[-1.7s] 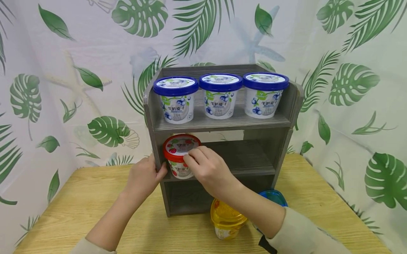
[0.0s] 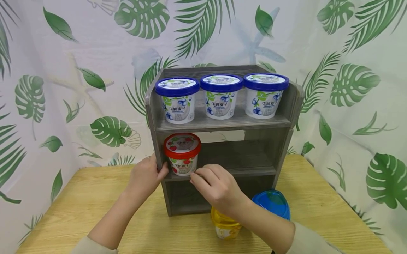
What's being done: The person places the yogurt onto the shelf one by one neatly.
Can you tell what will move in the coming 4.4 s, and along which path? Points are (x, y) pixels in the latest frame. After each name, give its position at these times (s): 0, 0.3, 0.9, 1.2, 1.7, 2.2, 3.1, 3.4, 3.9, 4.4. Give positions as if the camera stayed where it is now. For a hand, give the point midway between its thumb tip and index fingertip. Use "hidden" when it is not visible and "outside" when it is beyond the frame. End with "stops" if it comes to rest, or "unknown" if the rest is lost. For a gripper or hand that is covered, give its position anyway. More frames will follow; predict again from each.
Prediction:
right hand: (199, 173) (201, 179) (209, 187) (214, 191) (221, 197) (226, 207) (231, 216) stops

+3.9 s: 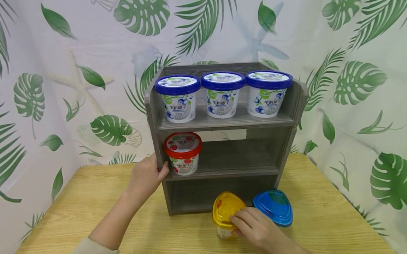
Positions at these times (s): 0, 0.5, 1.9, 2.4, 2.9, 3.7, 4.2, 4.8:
yellow-lidded mango yogurt cup: (229, 215) (229, 215) (228, 210) (229, 204) (228, 202) (227, 191) (226, 180) (222, 169)
right hand: (235, 217) (234, 216) (236, 212) (236, 205) (236, 201) (236, 192) (234, 180) (233, 170)

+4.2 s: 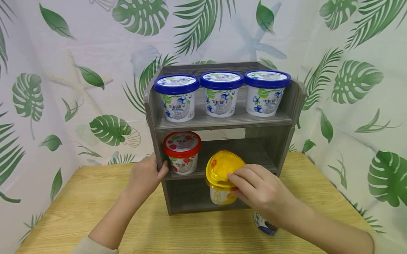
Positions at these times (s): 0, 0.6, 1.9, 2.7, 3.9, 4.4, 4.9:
yellow-lidded mango yogurt cup: (225, 178) (222, 167) (220, 156) (220, 155) (220, 150) stops
right hand: (233, 179) (232, 169) (226, 152) (227, 154) (225, 146) (225, 151) (229, 169)

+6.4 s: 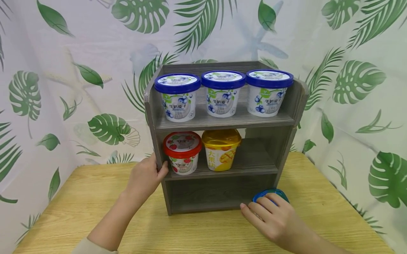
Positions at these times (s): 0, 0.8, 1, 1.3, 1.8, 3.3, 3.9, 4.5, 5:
yogurt cup with light blue triangular lid: (271, 212) (271, 212) (271, 212) (271, 212) (270, 211) (268, 210) (258, 209) (255, 208) (260, 196)
right hand: (248, 201) (254, 205) (255, 204) (259, 200) (260, 202) (267, 203) (260, 207) (258, 208) (266, 197)

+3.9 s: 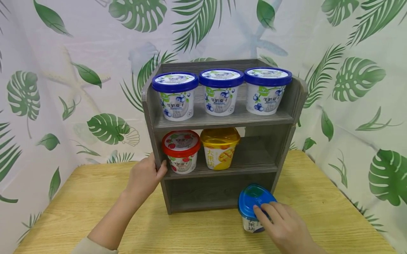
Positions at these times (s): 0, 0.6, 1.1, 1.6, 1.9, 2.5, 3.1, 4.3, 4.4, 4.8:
yogurt cup with light blue triangular lid: (256, 208) (253, 207) (257, 195) (263, 180) (265, 165) (263, 156) (262, 154) (262, 151) stops
right hand: (259, 206) (257, 206) (264, 196) (270, 183) (273, 168) (268, 156) (266, 155) (268, 151) (268, 151) (268, 147)

